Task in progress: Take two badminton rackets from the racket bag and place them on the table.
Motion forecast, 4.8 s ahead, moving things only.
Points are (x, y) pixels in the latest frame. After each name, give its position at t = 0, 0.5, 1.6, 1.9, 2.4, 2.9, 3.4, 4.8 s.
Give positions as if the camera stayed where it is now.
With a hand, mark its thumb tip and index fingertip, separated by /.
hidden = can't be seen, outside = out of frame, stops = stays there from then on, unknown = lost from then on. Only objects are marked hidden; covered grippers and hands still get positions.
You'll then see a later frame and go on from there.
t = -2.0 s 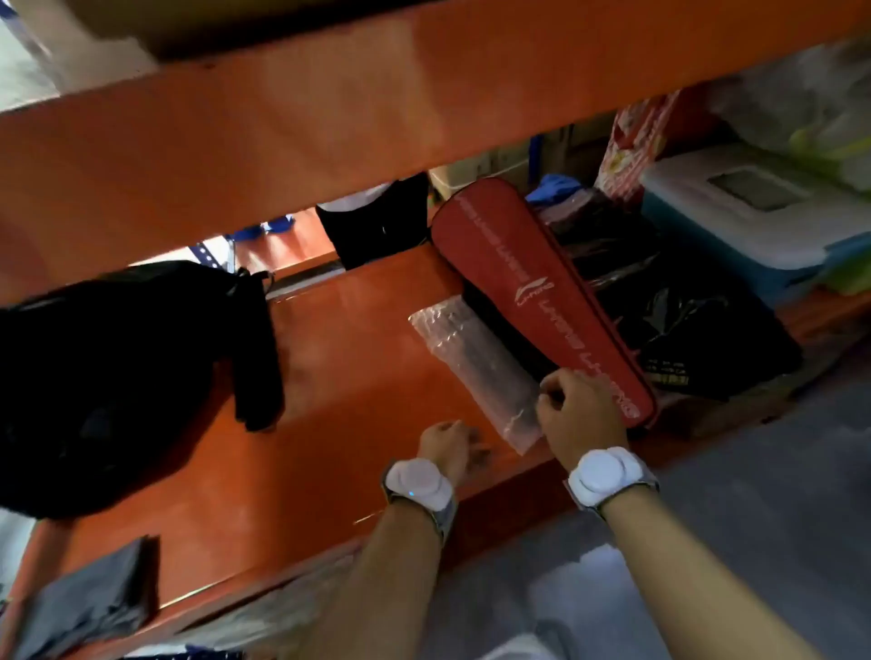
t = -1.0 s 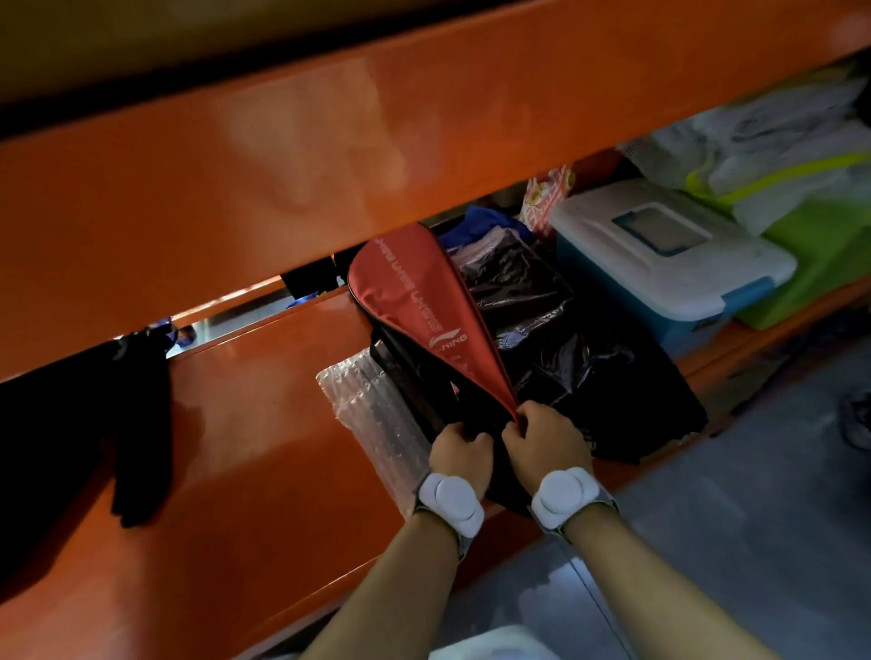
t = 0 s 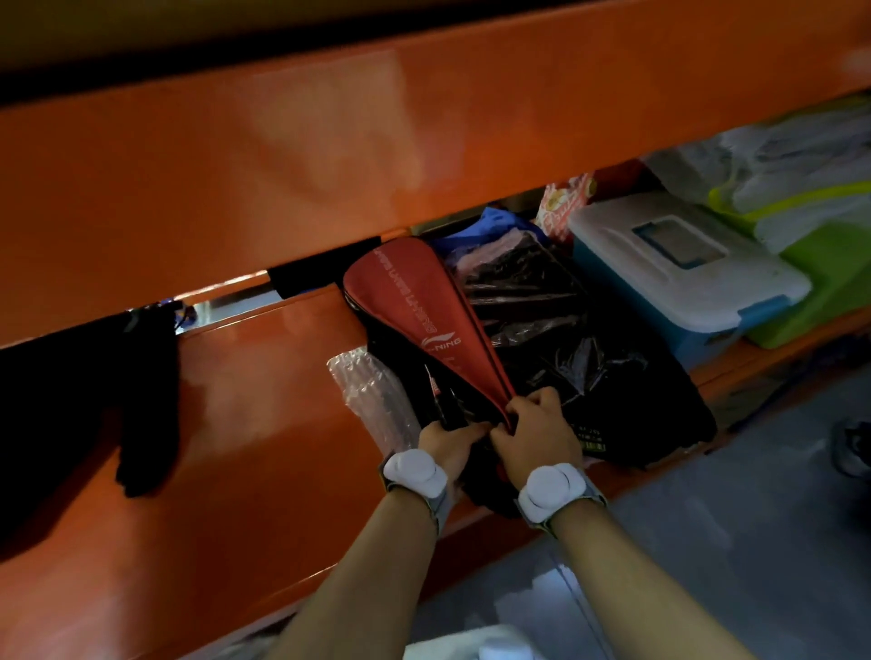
red racket bag: (435, 340) (439, 352) (420, 354) (420, 351) (441, 348) (472, 335) (497, 355) (480, 360)
red badminton racket with black grip: (434, 388) (387, 379) (245, 472) (165, 488) (209, 465) (218, 450) (218, 450) (175, 467)
blue badminton racket with patterned grip: hidden (397, 393) (227, 496) (141, 515) (194, 482) (202, 468) (201, 469) (305, 413)
left hand: (491, 428)/(485, 427) (432, 454)/(431, 452) (253, 624)/(256, 616) (200, 621)/(211, 613) (252, 590)/(247, 578) (262, 559)/(260, 550) (261, 560)/(263, 553) (187, 581)/(199, 587)
right hand: (496, 425)/(510, 425) (498, 463)/(513, 424) (432, 412)/(432, 382) (416, 396)/(423, 378) (449, 402)/(452, 375) (483, 370)/(483, 347) (489, 418)/(498, 399) (348, 499)/(358, 527)

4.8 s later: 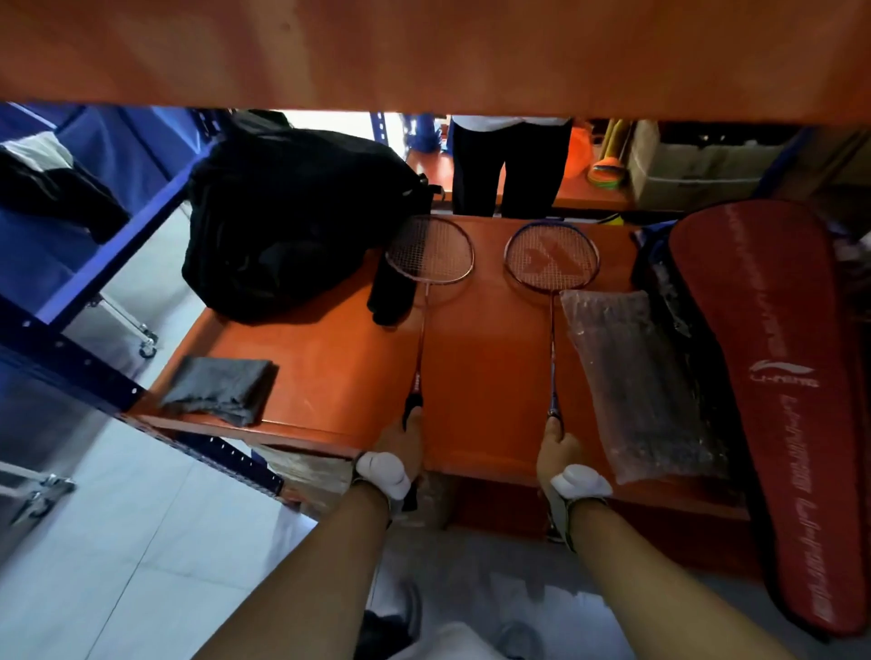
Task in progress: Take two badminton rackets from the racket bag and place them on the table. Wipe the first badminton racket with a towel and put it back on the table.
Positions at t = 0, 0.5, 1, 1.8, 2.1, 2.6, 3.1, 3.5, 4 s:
red badminton racket with black grip: (425, 320) (414, 309) (410, 319) (410, 319) (410, 319) (410, 319) (405, 300) (420, 255) (431, 272)
blue badminton racket with patterned grip: (553, 327) (532, 310) (507, 315) (503, 323) stops
gray towel: (218, 388) (218, 388) (218, 388) (333, 403) (371, 419) (467, 410) (434, 433) (404, 404) (390, 424)
left hand: (420, 407)/(413, 417) (393, 400)/(395, 412) (372, 403)/(375, 399) (332, 380)/(322, 387) (364, 353)/(358, 381) (363, 409)/(359, 420) (383, 421)/(380, 439) (375, 411)/(364, 435) (381, 416)/(393, 402)
right hand: (554, 418)/(544, 445) (539, 407)/(544, 429) (498, 400)/(519, 397) (307, 407)/(307, 400) (360, 390)/(366, 382) (510, 355)/(503, 361) (455, 378)/(448, 378) (453, 353)/(407, 368) (384, 393)/(377, 401)

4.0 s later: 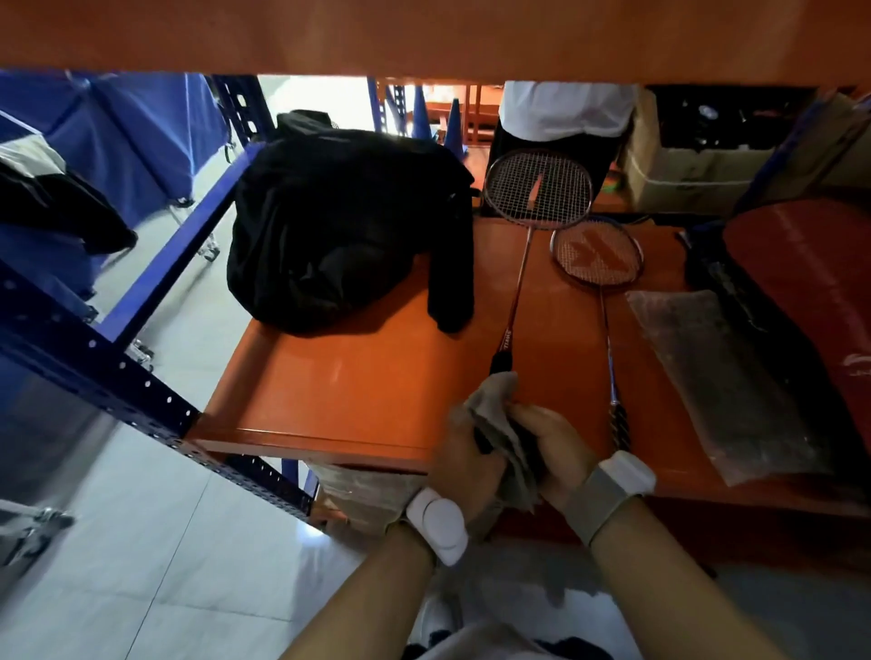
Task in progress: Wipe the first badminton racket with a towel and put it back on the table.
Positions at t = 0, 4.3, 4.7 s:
red badminton racket with black grip: (521, 275) (519, 289) (502, 306)
gray towel: (501, 435) (640, 490) (699, 469)
left hand: (505, 427)/(512, 412) (612, 382)/(590, 377) (614, 379)/(627, 389)
right hand: (504, 403)/(486, 411) (644, 481)/(658, 467) (713, 491)/(714, 449)

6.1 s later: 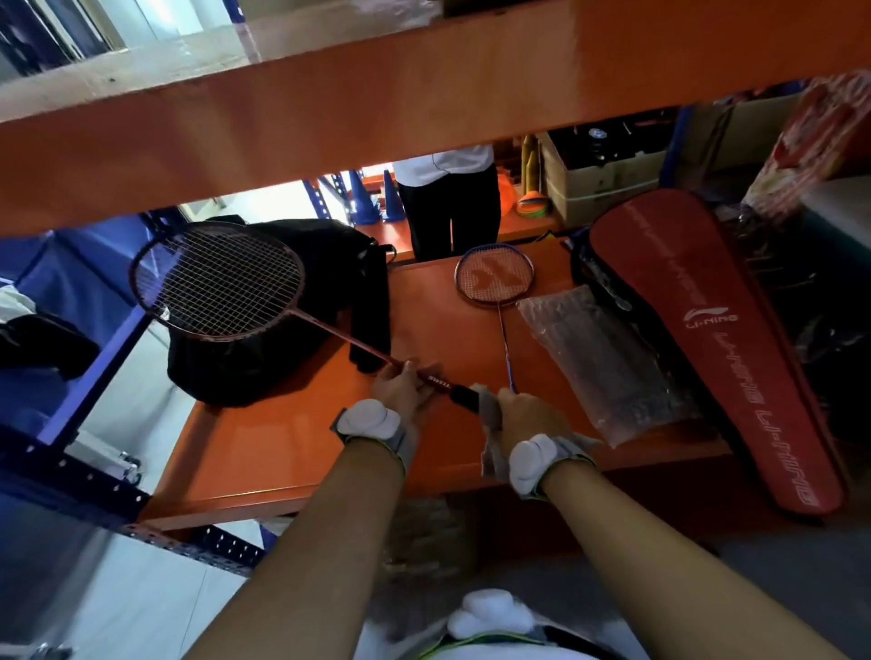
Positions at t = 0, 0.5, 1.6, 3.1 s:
red badminton racket with black grip: (343, 336) (362, 356) (364, 354) (420, 357)
gray towel: (491, 425) (483, 428) (498, 449) (481, 506)
left hand: (414, 365)/(422, 365) (437, 378)/(448, 382) (439, 386)/(449, 385) (460, 412)/(477, 409)
right hand: (485, 410)/(499, 409) (476, 422)/(488, 402) (481, 441)/(497, 413) (456, 409)/(446, 443)

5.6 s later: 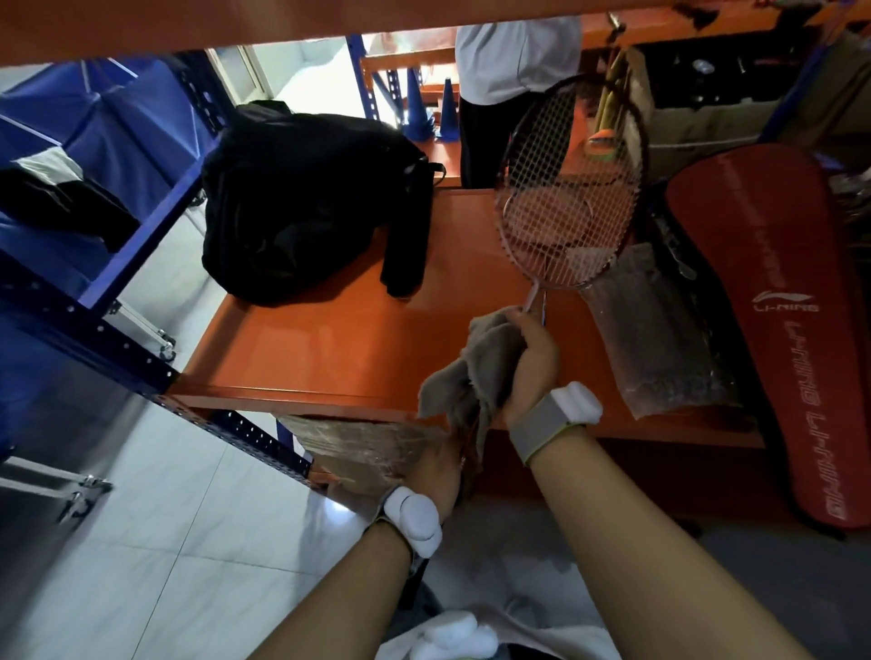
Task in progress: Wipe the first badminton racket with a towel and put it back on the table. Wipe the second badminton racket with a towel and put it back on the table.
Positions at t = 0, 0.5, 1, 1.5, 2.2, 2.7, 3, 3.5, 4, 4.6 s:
red badminton racket with black grip: (517, 337) (511, 354) (504, 369) (477, 364) (502, 358) (461, 297) (466, 257) (464, 274) (458, 279) (461, 281)
gray towel: (476, 374) (484, 352) (485, 355) (552, 302) (494, 353) (477, 446) (454, 461) (427, 438) (465, 419) (619, 351)
left hand: (455, 430)/(468, 453) (457, 432)/(480, 463) (470, 400)/(485, 429) (454, 408)/(469, 421) (486, 407)/(496, 422) (454, 325)/(464, 339) (457, 279)/(465, 284) (457, 357)/(460, 356) (442, 359)/(442, 362) (466, 370)/(453, 347)
right hand: (502, 313)/(487, 324) (517, 314)/(508, 310) (513, 317)/(504, 322) (590, 273)/(573, 277) (503, 325)/(503, 330) (486, 389)/(477, 393) (430, 409)/(438, 416) (439, 384)/(440, 398) (479, 374)/(471, 388) (684, 314)/(640, 309)

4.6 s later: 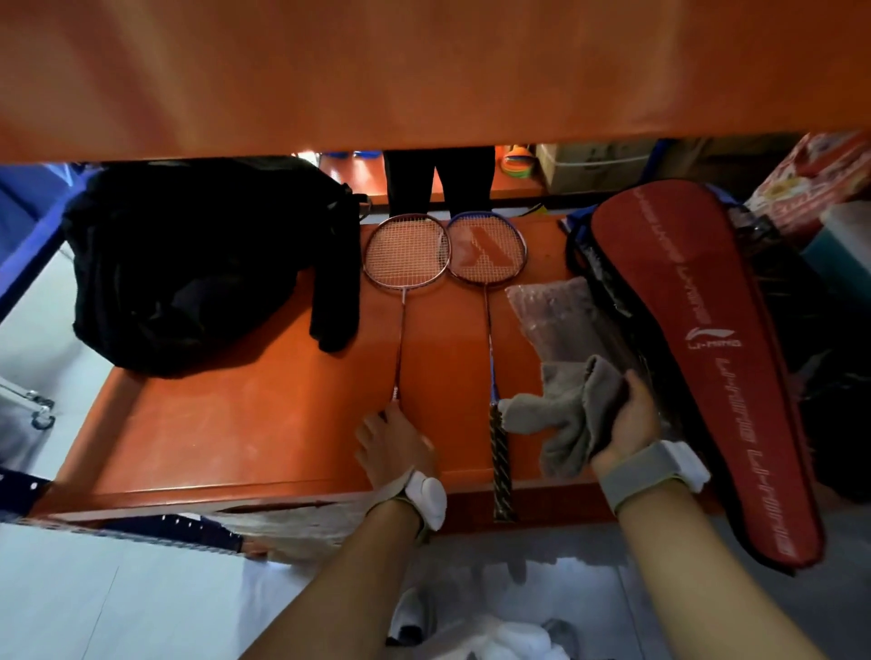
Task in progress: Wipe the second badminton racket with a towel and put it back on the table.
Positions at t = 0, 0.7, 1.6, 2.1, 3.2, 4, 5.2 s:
blue badminton racket with patterned grip: (489, 324) (481, 312) (535, 266) (465, 285) (288, 271) (290, 287) (347, 275)
gray towel: (572, 411) (578, 432) (445, 396) (434, 481) (456, 454) (439, 479) (393, 441)
left hand: (414, 438)/(397, 412) (489, 440)/(482, 447) (460, 426)/(469, 422) (416, 343)/(441, 344) (324, 324)/(333, 328) (316, 328)/(335, 327) (358, 326)/(374, 330)
right hand: (629, 370)/(588, 367) (623, 400)/(594, 396) (462, 385)/(459, 379) (434, 446)/(432, 417) (459, 455)/(463, 446) (397, 446)/(392, 436) (361, 372)/(368, 371)

